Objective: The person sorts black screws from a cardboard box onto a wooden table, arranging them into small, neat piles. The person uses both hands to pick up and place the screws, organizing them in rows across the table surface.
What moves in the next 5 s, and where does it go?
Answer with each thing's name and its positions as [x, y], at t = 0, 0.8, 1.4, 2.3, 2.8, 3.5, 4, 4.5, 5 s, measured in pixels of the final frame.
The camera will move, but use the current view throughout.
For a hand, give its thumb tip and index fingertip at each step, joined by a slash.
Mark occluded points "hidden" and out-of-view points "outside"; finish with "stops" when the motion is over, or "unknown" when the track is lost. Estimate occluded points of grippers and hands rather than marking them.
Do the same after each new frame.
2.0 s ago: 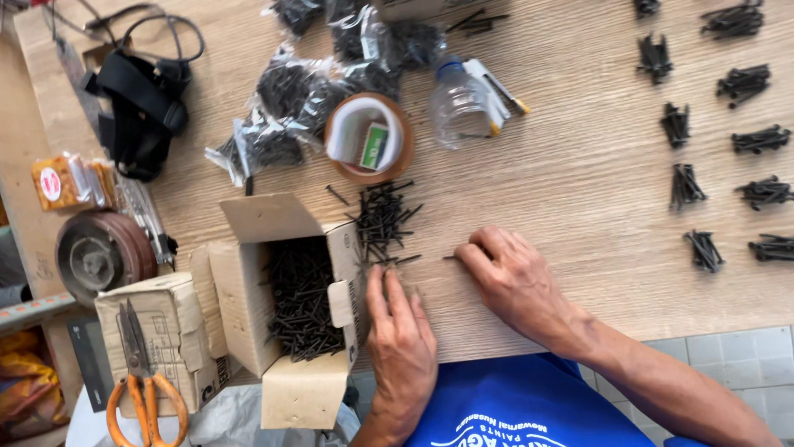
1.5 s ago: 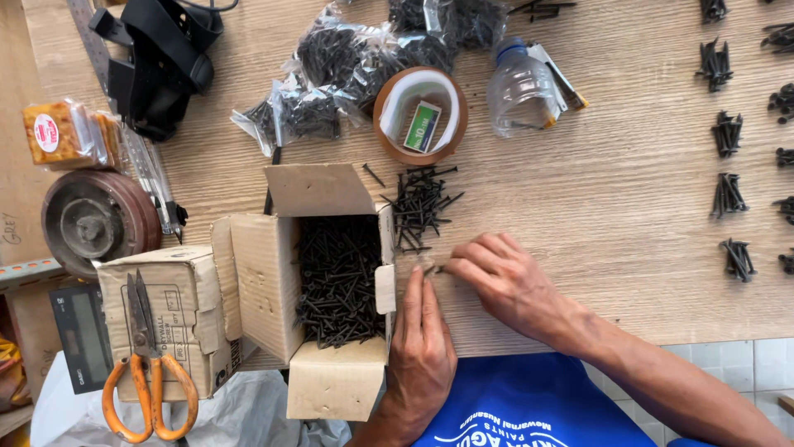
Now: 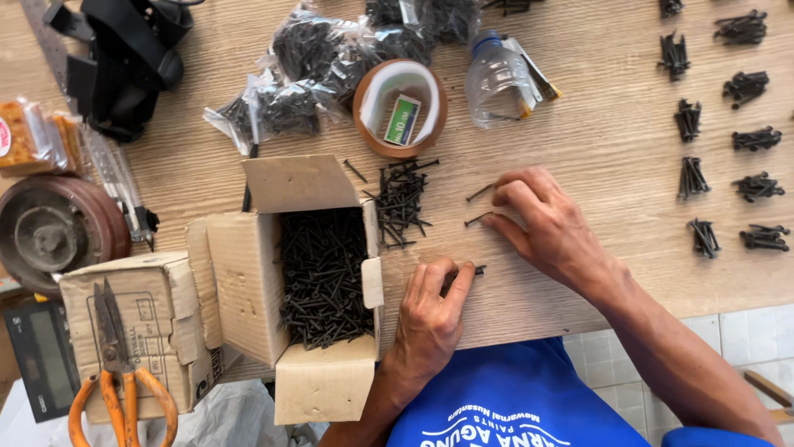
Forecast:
small bunch of black screws: [468, 272] [472, 260] [475, 263] [470, 265] [476, 267] [474, 265] [483, 269] stops
left hand: [453, 276]/[471, 263] [471, 274]/[461, 249] [468, 274]/[465, 247] [465, 275]/[453, 240] [461, 273]/[473, 248] [454, 274]/[475, 267] [463, 278]/[480, 271] stops
right hand: [484, 216]/[493, 199] [489, 241]/[460, 234] [494, 268]/[474, 251] [488, 245]/[479, 241] [467, 203]/[459, 200] [454, 190]/[452, 185] [500, 217]/[497, 185] [486, 208]/[494, 192] [508, 204]/[509, 199]

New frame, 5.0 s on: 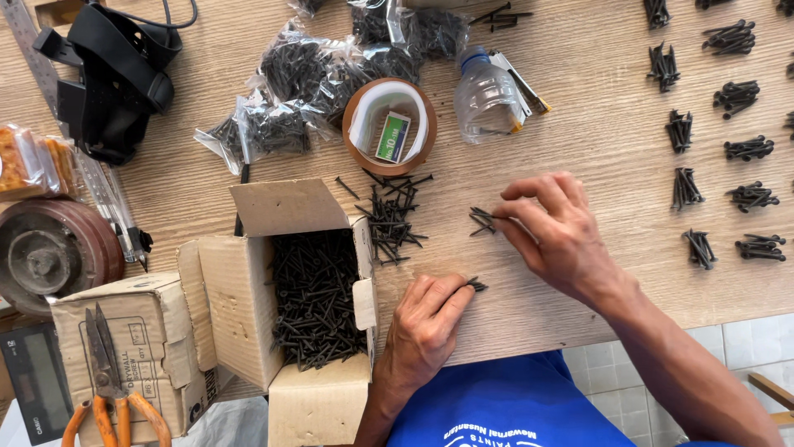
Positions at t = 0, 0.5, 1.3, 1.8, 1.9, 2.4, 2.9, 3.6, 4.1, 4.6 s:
small bunch of black screws: [474, 284] [474, 285] [465, 287] [510, 286] [521, 283] [574, 247] [570, 48] [590, 32] [602, 16] [602, 16]
left hand: [452, 293]/[472, 287] [456, 293]/[471, 288] [460, 291]/[466, 262] [500, 294]/[511, 270] [508, 294]/[520, 271] [553, 261]/[569, 247] [571, 197]/[582, 160] [587, 183]/[584, 154] [575, 215]/[580, 192] [443, 271]/[424, 245]
right hand: [496, 218]/[497, 212] [477, 237]/[473, 222] [478, 294]/[464, 273] [525, 301]/[510, 290] [536, 303]/[517, 289] [581, 270]/[572, 256] [583, 49]/[580, 57] [593, 40]/[590, 20] [590, 53]/[601, 34] [421, 213]/[410, 200]

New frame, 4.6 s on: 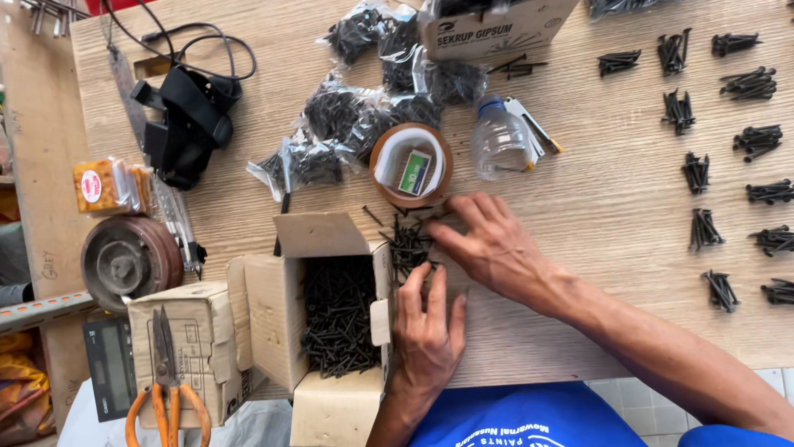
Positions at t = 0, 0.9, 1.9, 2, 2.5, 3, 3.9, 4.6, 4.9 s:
small bunch of black screws: hidden [477, 289] [503, 298] stops
left hand: [460, 294]/[443, 269] [476, 298]/[472, 284] [496, 308]/[497, 283] [494, 308]/[496, 286] [493, 305]/[502, 280] [485, 307]/[500, 292] [480, 308]/[501, 302] stops
right hand: [442, 238]/[432, 226] [526, 277]/[515, 270] [517, 308]/[517, 278] [517, 304]/[516, 281] [522, 292]/[509, 281] [518, 300]/[509, 289] [461, 231]/[457, 225] [480, 251]/[474, 251] [487, 250]/[489, 241]

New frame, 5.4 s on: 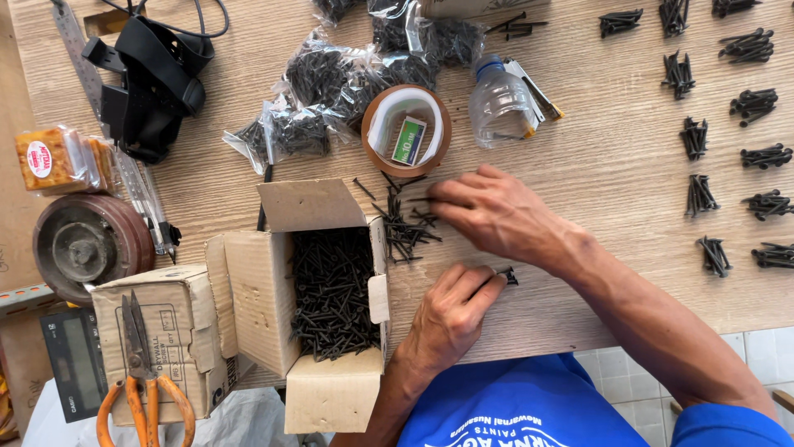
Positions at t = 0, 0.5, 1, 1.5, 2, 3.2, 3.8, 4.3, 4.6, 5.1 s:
small bunch of black screws: [506, 276] [509, 276] [509, 276] [509, 275] [510, 273] [584, 198] [616, 74] [623, 70] stops
left hand: [481, 284]/[503, 280] [482, 284]/[504, 277] [483, 283]/[505, 277] [480, 283]/[504, 278] [484, 282]/[506, 273] [565, 221]/[584, 204] [588, 129]/[604, 88] [603, 128]/[625, 88] [592, 233]/[582, 237] [445, 262]/[440, 240]
right hand: [448, 214]/[432, 209] [490, 189]/[493, 180] [509, 177]/[497, 167] [493, 173]/[476, 170] [498, 229]/[497, 221] [587, 205]/[580, 195] [618, 75]/[617, 66] [621, 94]/[625, 56] [544, 194]/[545, 175] [501, 223]/[463, 217]

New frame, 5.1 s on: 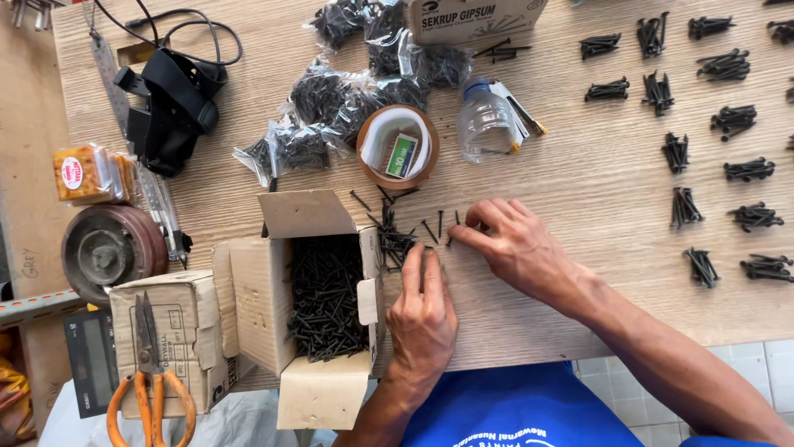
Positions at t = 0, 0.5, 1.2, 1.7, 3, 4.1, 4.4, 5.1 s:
small bunch of black screws: hidden hidden [457, 236] [456, 234] [492, 267] [490, 280] stops
left hand: [435, 271]/[431, 251] [426, 281]/[432, 253] [441, 268]/[429, 243] [445, 266]/[428, 247] [462, 277]/[470, 257] [476, 284]/[489, 278] [475, 286]/[485, 278] [482, 282]/[479, 276]
right hand: [491, 236]/[454, 230] [414, 243]/[420, 233] [465, 220]/[471, 218] [475, 227]/[457, 225] [514, 271]/[500, 252] [416, 228]/[411, 221] [478, 217]/[479, 212] [493, 236]/[486, 217]

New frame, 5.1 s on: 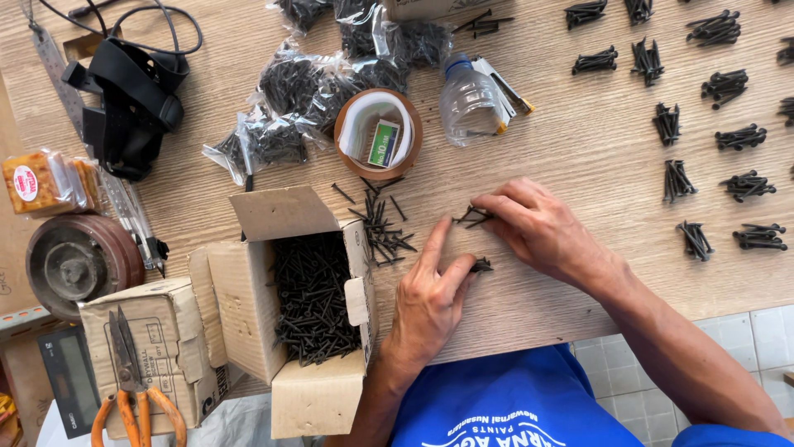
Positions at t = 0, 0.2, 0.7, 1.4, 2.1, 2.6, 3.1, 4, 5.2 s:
small bunch of black screws: [479, 266] [480, 265] [482, 265] [483, 266] [483, 266] [484, 273] [490, 278] [502, 267] [593, 116]
left hand: [474, 269]/[471, 263] [475, 269]/[473, 261] [475, 269]/[475, 260] [476, 272]/[477, 262] [476, 272]/[475, 261] [474, 277]/[477, 270] [470, 279]/[484, 273] [493, 280]/[496, 259] [588, 133]/[587, 100]
right hand: [482, 221]/[474, 202] [484, 223]/[480, 205] [491, 240]/[481, 214] [498, 238]/[483, 225] [489, 239]/[482, 219] [441, 205]/[447, 203] [483, 204]/[481, 199] [504, 274]/[494, 259] [602, 125]/[603, 101]

